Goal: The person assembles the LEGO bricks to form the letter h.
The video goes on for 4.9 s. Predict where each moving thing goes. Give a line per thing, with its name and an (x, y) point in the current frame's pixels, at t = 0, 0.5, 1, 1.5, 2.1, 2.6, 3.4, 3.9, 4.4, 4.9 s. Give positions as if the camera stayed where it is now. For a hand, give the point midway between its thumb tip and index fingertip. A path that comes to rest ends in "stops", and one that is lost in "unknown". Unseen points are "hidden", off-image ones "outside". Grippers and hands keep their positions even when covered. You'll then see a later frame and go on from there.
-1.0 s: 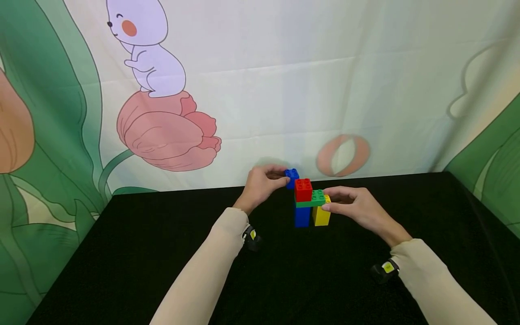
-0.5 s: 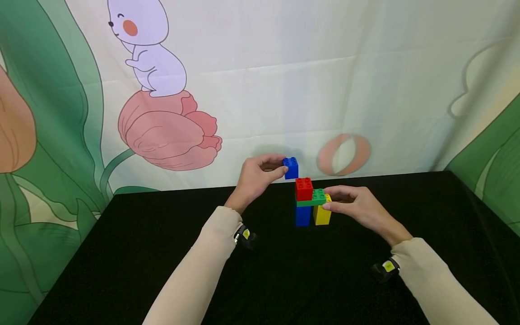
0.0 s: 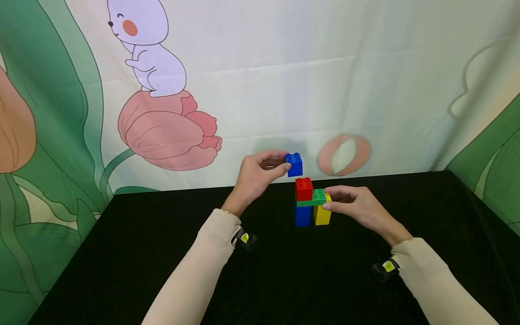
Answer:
small blue LEGO brick: (294, 164) (300, 167) (304, 173) stops
left hand: (286, 160) (291, 163) (295, 167) (296, 168) (296, 170) (296, 170) (297, 171) (295, 174) (295, 190) (295, 196)

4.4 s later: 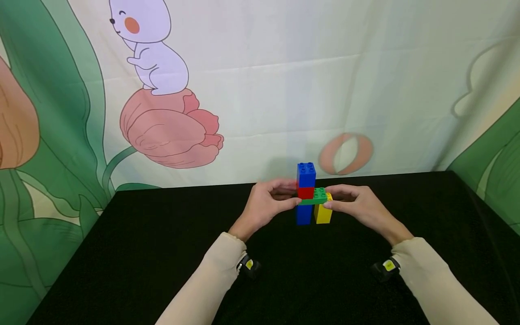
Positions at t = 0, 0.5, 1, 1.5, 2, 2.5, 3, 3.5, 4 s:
small blue LEGO brick: (306, 175) (306, 175) (306, 175) (299, 164) (297, 161) (294, 165) (296, 171) (294, 177) hidden
left hand: (297, 190) (296, 195) (296, 195) (292, 190) (290, 189) (289, 192) (291, 196) (291, 200) unknown

